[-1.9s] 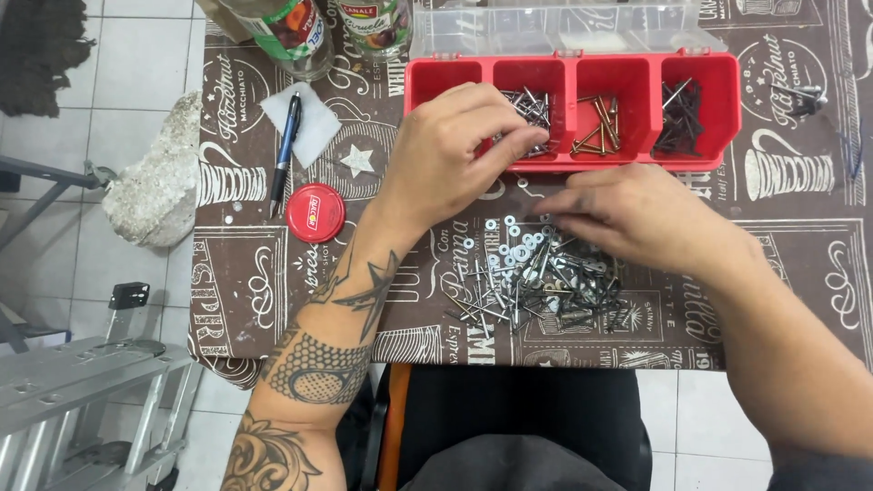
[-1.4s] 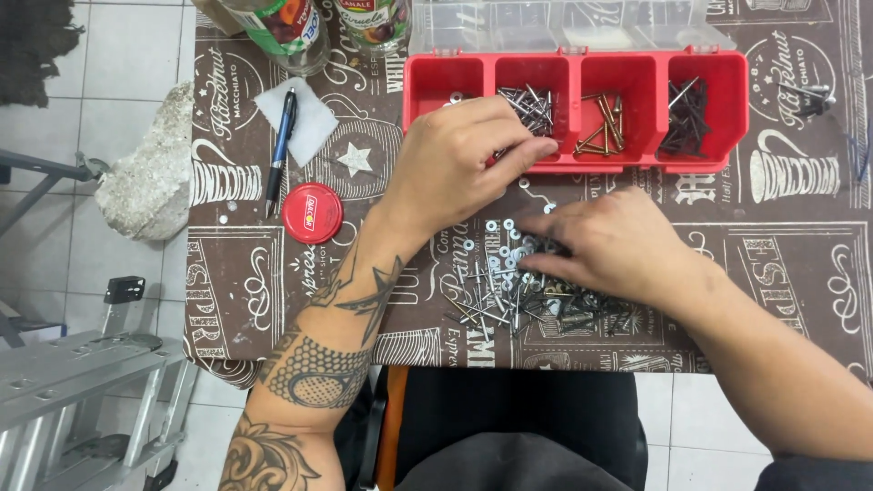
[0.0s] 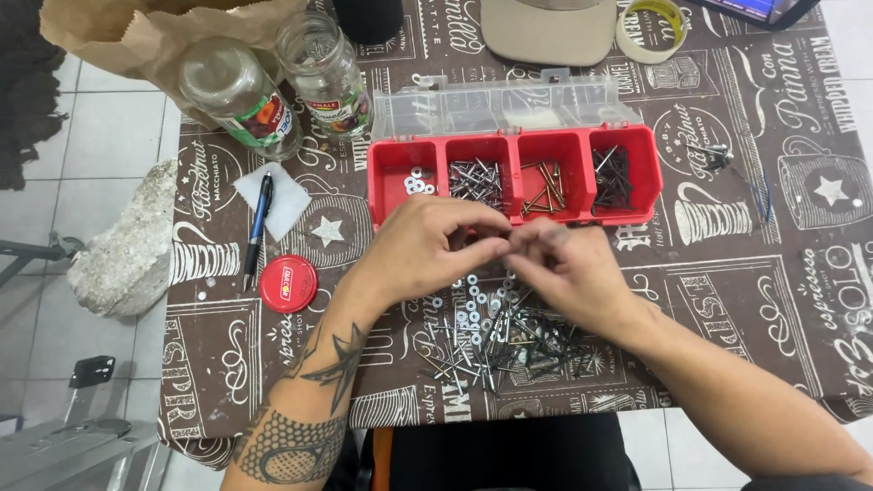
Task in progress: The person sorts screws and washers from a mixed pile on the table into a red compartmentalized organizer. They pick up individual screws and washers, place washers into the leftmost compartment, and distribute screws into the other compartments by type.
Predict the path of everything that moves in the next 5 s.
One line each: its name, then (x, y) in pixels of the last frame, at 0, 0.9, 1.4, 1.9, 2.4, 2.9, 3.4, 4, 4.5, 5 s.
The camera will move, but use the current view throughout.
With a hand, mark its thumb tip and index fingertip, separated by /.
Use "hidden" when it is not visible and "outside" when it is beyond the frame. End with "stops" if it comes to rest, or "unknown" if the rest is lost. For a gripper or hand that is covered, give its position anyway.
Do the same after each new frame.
small silver washer: hidden (507, 263) (512, 272) (519, 245) (422, 157) hidden hidden hidden hidden hidden
left hand: (505, 245)/(512, 233) (424, 171)/(426, 171) (490, 213)/(495, 213) (514, 257)/(516, 246) (415, 160)/(415, 158) (508, 241)/(511, 238) (511, 245)/(507, 231) (413, 168)/(400, 181) (466, 193)/(450, 204) (480, 208)/(468, 218)
right hand: (506, 265)/(508, 255) (530, 262)/(535, 261) (518, 278)/(525, 268) (529, 251)/(538, 253) (527, 240)/(528, 238) (527, 243)/(528, 230) (523, 239)/(530, 231) (535, 308)/(533, 295) (507, 332)/(497, 320) (502, 326)/(491, 314)

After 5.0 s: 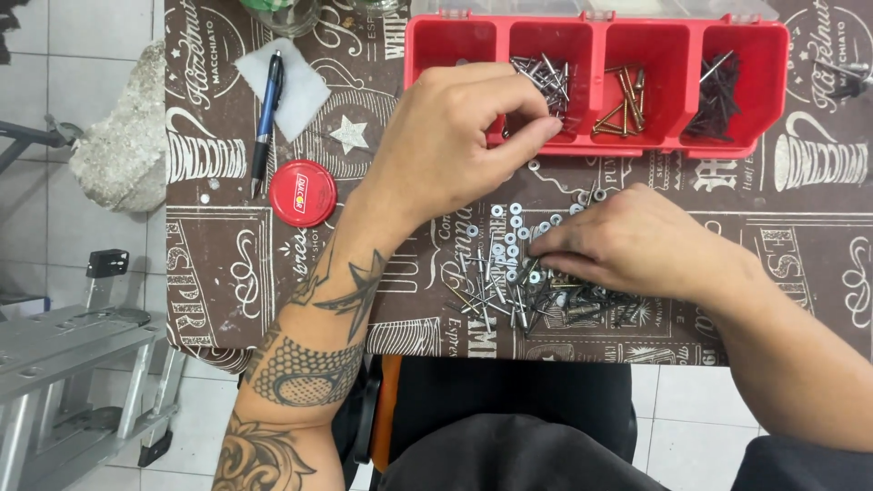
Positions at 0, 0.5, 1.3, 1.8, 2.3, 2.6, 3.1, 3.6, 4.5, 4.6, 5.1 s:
black screw: (532, 254) (734, 96) hidden hidden hidden hidden hidden hidden hidden hidden hidden
left hand: (556, 122)/(537, 135) (563, 138)/(550, 150) (599, 307)/(587, 300) (604, 299)/(599, 289) (609, 186)/(611, 173) (616, 273)/(629, 239) (578, 255)/(585, 265) (596, 253)/(589, 244) (587, 153)/(583, 164) (586, 148)/(580, 160) (598, 168)/(605, 155)
right hand: (544, 268)/(531, 252) (745, 95)/(750, 90) (591, 155)/(676, 191) (576, 176)/(619, 189) (605, 183)/(609, 154) (746, 66)/(749, 90) (722, 52)/(740, 59) (621, 132)/(647, 160) (601, 167)/(610, 138) (600, 173)/(613, 130) (595, 173)/(598, 167)

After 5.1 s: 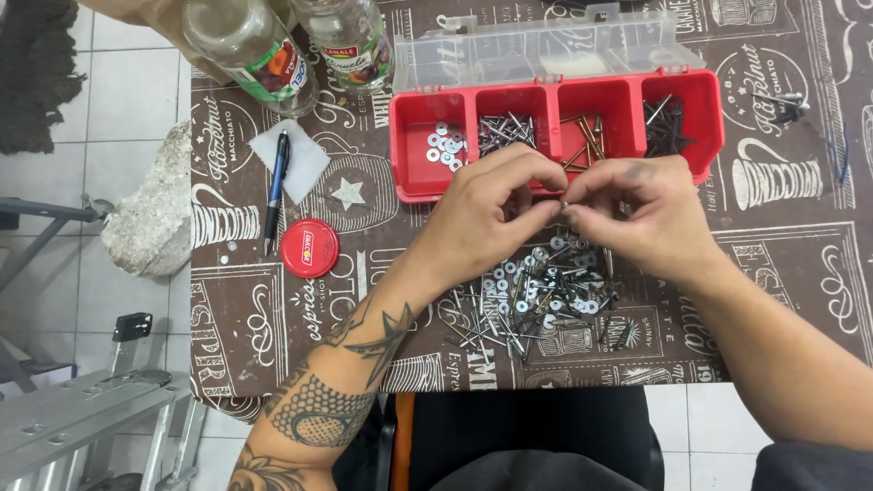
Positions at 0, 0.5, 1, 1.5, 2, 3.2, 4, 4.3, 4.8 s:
short silver screw: (563, 206) (577, 173) (591, 158) (603, 144) hidden hidden hidden hidden hidden
long silver screw: hidden hidden hidden hidden hidden (555, 205) (595, 153) (645, 135) hidden
left hand: (563, 205)/(566, 193) (476, 118)/(470, 124) (542, 191)/(539, 182) (559, 229)/(541, 217) (536, 256)/(525, 252) (556, 214)/(562, 199) (545, 196)/(553, 177) (531, 166)/(532, 157) (555, 222)/(554, 219)
right hand: (565, 209)/(567, 204) (593, 178)/(580, 182) (620, 166)/(608, 166) (594, 152)/(615, 152) (547, 225)/(555, 200) (562, 212)/(551, 203) (613, 156)/(605, 156) (677, 102)/(663, 148) (696, 106)/(694, 137)

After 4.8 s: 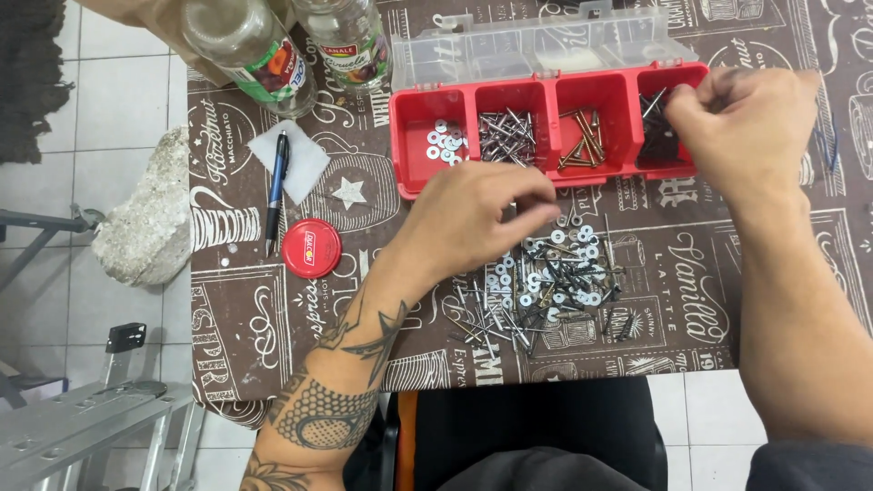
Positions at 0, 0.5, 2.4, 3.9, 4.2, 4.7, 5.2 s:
left hand: (556, 214)/(555, 211) (554, 290)/(551, 270) (544, 178)/(539, 180) (564, 239)/(548, 243) (548, 233)/(540, 242) (541, 222)/(526, 231) (543, 225)/(525, 233)
right hand: (689, 99)/(688, 129) (610, 128)/(630, 148) (674, 95)/(713, 149) (584, 251)/(580, 234) (581, 273)/(565, 256) (559, 272)/(558, 268) (556, 267)/(558, 261)

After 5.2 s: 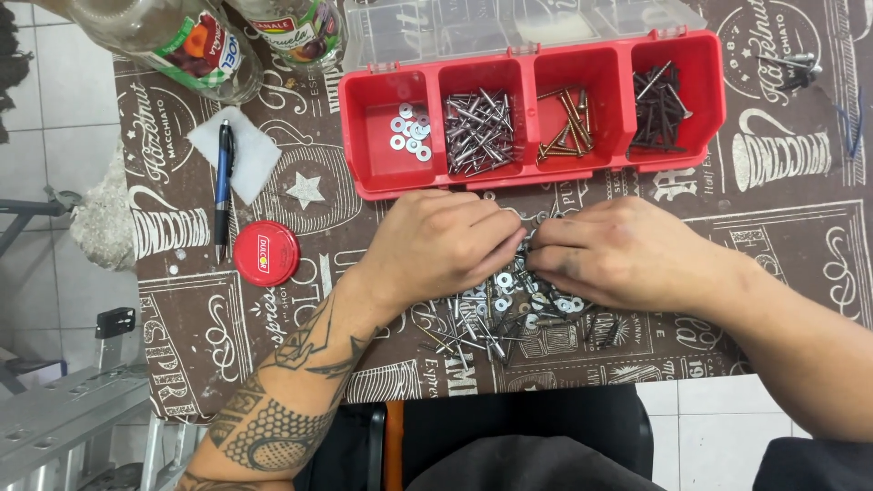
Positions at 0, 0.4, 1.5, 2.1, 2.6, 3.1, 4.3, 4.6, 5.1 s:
black screw: hidden hidden hidden hidden hidden hidden (554, 250) (568, 224) (644, 141)
left hand: (520, 227)/(501, 235) (519, 228)/(501, 236) (524, 232)/(504, 235) (526, 230)/(502, 235) (519, 213)/(521, 201) (528, 225)/(527, 218) (543, 246)/(548, 235) (543, 249)/(553, 233) (529, 233)/(527, 231)
right hand: (536, 271)/(539, 264) (538, 272)/(530, 262) (555, 231)/(539, 215) (539, 241)/(532, 217) (561, 210)/(556, 177) (708, 108)/(694, 102) (536, 274)/(552, 240) (562, 235)/(572, 221) (647, 125)/(666, 135)

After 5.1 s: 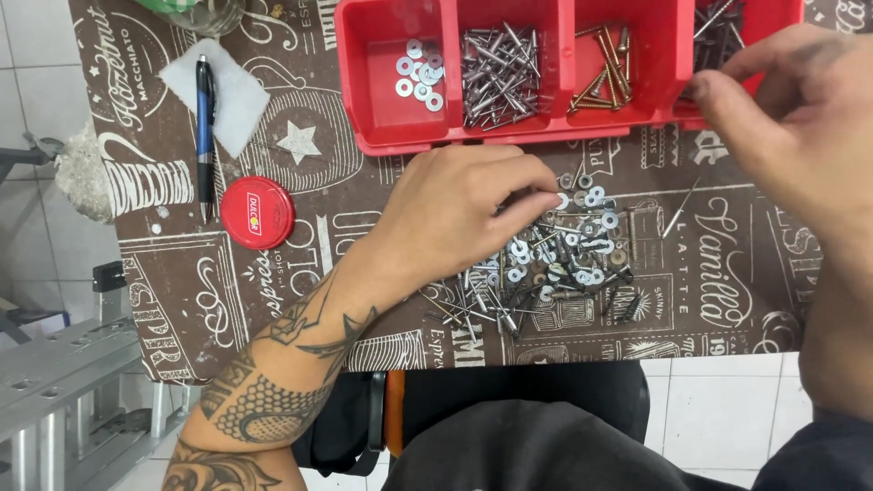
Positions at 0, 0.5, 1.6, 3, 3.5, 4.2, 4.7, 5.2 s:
left hand: (553, 199)/(551, 196) (550, 192)/(547, 186) (480, 77)/(469, 51) (537, 204)/(539, 192) (499, 248)/(505, 250) (538, 220)/(536, 217) (541, 217)/(548, 206) (528, 210)/(529, 203)
right hand: (696, 73)/(717, 86) (567, 228)/(588, 224) (568, 210)/(547, 187) (570, 219)/(576, 175) (776, 54)/(762, 68) (633, 169)/(627, 139) (618, 140)/(638, 114) (583, 194)/(581, 168)

